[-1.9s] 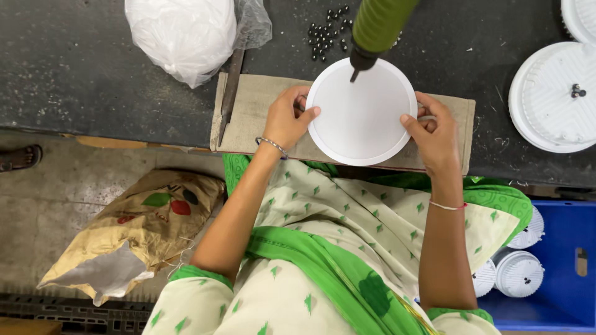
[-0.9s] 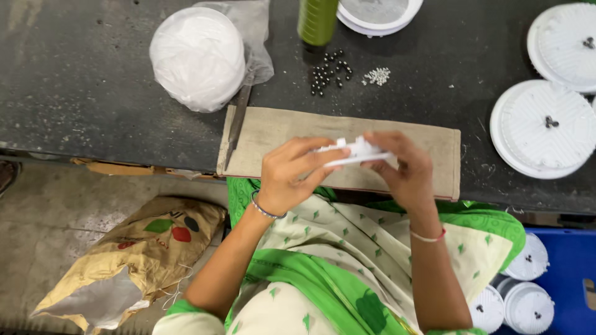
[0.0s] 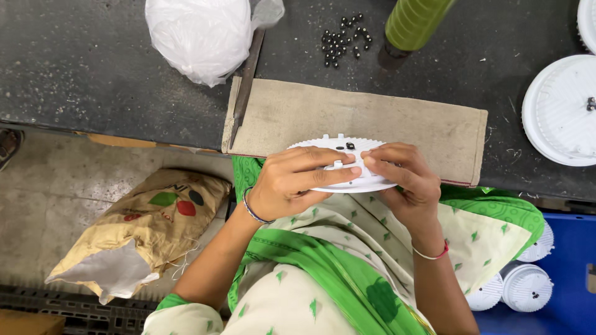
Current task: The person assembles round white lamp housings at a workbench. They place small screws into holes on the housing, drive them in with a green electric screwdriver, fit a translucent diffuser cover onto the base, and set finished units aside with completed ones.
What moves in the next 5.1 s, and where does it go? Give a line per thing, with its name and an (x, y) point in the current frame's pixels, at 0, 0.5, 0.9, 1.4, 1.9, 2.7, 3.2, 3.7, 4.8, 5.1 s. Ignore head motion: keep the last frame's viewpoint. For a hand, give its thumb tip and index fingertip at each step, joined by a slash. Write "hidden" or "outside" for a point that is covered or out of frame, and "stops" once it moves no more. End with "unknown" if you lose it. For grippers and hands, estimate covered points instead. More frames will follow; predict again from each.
round white lamp housing with diffuser cover: (345, 166) (346, 165) (346, 163) (343, 164) (343, 164) (343, 163) (328, 118) (324, 122) (383, 149) (382, 150)
left hand: (331, 187)/(353, 171) (337, 186)/(354, 170) (338, 185)/(352, 171) (329, 186)/(349, 171) (327, 186)/(347, 170) (322, 181)/(343, 169) (309, 119)/(308, 96) (306, 124)/(303, 101) (361, 165)/(383, 151) (359, 164)/(384, 152)
right hand: (369, 180)/(369, 162) (369, 178)/(369, 161) (368, 177)/(368, 160) (365, 180)/(365, 161) (366, 179)/(365, 159) (358, 179)/(363, 157) (333, 153)/(401, 104) (356, 136)/(369, 114) (408, 59)/(411, 54) (409, 61)/(409, 55)

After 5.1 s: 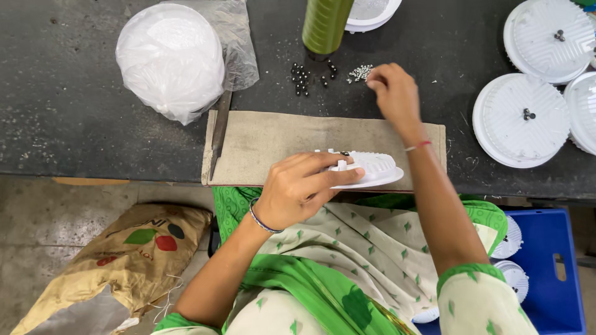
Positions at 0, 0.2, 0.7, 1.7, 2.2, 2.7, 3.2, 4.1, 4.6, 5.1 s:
round white lamp housing with diffuser cover: (356, 170) (356, 169) (356, 168) (356, 170) (344, 170) (339, 169) (349, 162) (356, 157) stops
green electric screwdriver: (326, 26) (326, 26) (326, 26) (326, 26) (326, 26) (326, 26) (326, 26) (502, 111) stops
left hand: (336, 185)/(357, 172) (337, 185)/(356, 172) (336, 185)/(356, 169) (339, 185)/(357, 170) (335, 182)/(342, 147) (336, 180)/(340, 145) (336, 176)/(336, 148) (343, 170)/(349, 153) (344, 171)/(352, 154) (347, 170)/(350, 146)
right hand: (372, 85)/(371, 80) (379, 95)/(377, 90) (381, 93)/(381, 86) (382, 84)/(382, 79) (372, 176)/(363, 167) (371, 176)/(353, 167) (377, 128)/(392, 84) (498, 79)/(481, 118) (489, 74)/(479, 109) (480, 75)/(475, 110)

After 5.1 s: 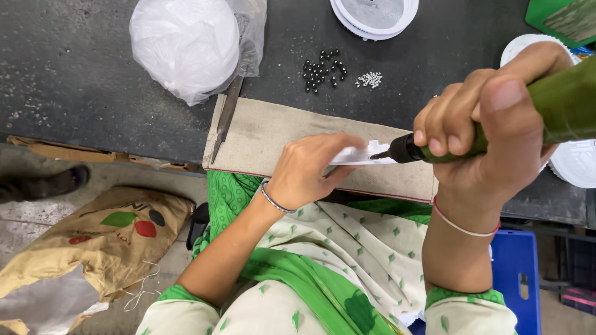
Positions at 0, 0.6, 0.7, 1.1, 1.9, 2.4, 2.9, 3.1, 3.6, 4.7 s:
round white lamp housing with diffuser cover: (363, 154) (367, 153) (365, 154) (345, 145) (344, 168) (340, 174) (350, 175) stops
green electric screwdriver: (521, 115) (543, 91) (553, 70) (495, 62) stops
left hand: (353, 166)/(361, 143) (355, 166)/(365, 126) (353, 166)/(362, 133) (331, 152)/(326, 125) (338, 179)/(351, 159) (313, 185)/(333, 176) (325, 188)/(348, 177) (326, 186)/(348, 173) (329, 185)/(351, 172) (350, 187)/(362, 169)
right hand: (505, 81)/(493, 115) (482, 69)/(486, 92) (491, 45)/(488, 68) (453, 139)/(447, 102) (350, 173)/(352, 152) (356, 204)/(370, 167) (389, 88)/(391, 83) (389, 73)/(390, 68) (384, 74)/(386, 69) (384, 191)/(379, 184)

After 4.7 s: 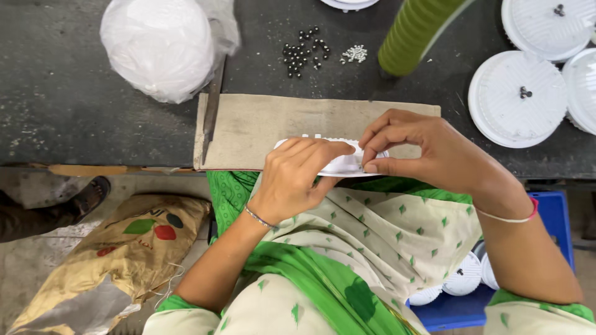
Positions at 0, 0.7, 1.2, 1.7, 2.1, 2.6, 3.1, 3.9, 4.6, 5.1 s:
round white lamp housing with diffuser cover: (339, 158) (342, 157) (347, 152) (343, 155) (343, 156) (342, 157) (339, 153) (347, 147) stops
green electric screwdriver: (419, 33) (419, 33) (419, 33) (419, 33) (419, 33) (419, 33) (419, 33) (419, 33) (462, 61) (507, 68)
left hand: (338, 172)/(347, 151) (334, 168)/(339, 145) (333, 162)/(336, 138) (335, 165)/(337, 141) (335, 166)/(338, 142) (336, 166)/(339, 141) (337, 164)/(337, 137) (325, 159)/(335, 141) (334, 155)/(337, 139) (335, 157)/(342, 140)
right hand: (373, 172)/(367, 164) (383, 161)/(366, 162) (388, 136)/(383, 128) (375, 162)/(363, 151) (370, 165)/(359, 156) (370, 162)/(356, 157) (370, 158)/(355, 154) unknown

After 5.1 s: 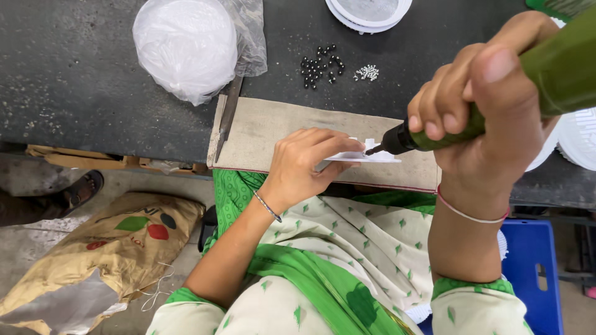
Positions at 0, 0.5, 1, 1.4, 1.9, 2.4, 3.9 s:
round white lamp housing with diffuser cover: (363, 153) (364, 152) (358, 148) (356, 146) (359, 142) (339, 158) (476, 120)
green electric screwdriver: (517, 91) (518, 86) (518, 86) (509, 75) (563, 66) (420, 33) outside
left hand: (349, 163)/(358, 147) (349, 162)/(359, 147) (353, 162)/(351, 123) (349, 161)/(349, 120) (351, 154)/(354, 122) (318, 168)/(324, 144) (377, 146)/(369, 113)
right hand: (498, 52)/(488, 100) (485, 55)/(482, 101) (487, 61)/(482, 98) (474, 69)/(477, 97) (480, 45)/(480, 75) (370, 20)/(380, 27) (495, 160)/(479, 152)

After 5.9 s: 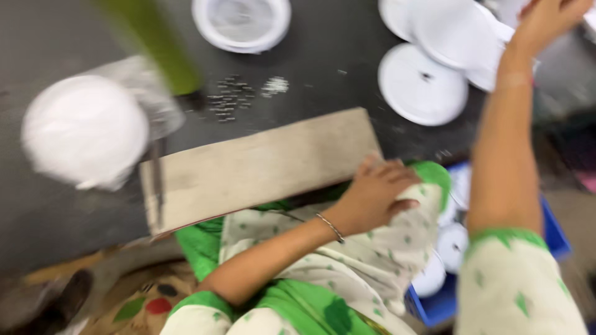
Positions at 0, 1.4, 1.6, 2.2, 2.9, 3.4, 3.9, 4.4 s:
green electric screwdriver: (154, 42) (154, 42) (154, 42) (154, 42) (190, 72) (352, 77) (361, 62) (395, 92)
round white ribbed lamp housing base: (241, 17) outside (311, 11) (279, 155) (268, 156) stops
left hand: (418, 205)/(420, 181) (260, 173)/(262, 166) (260, 172)/(262, 165) (272, 193)/(232, 156) (280, 202)/(233, 150) (225, 122)/(218, 111) (234, 82)/(233, 83) (235, 88)/(232, 86)

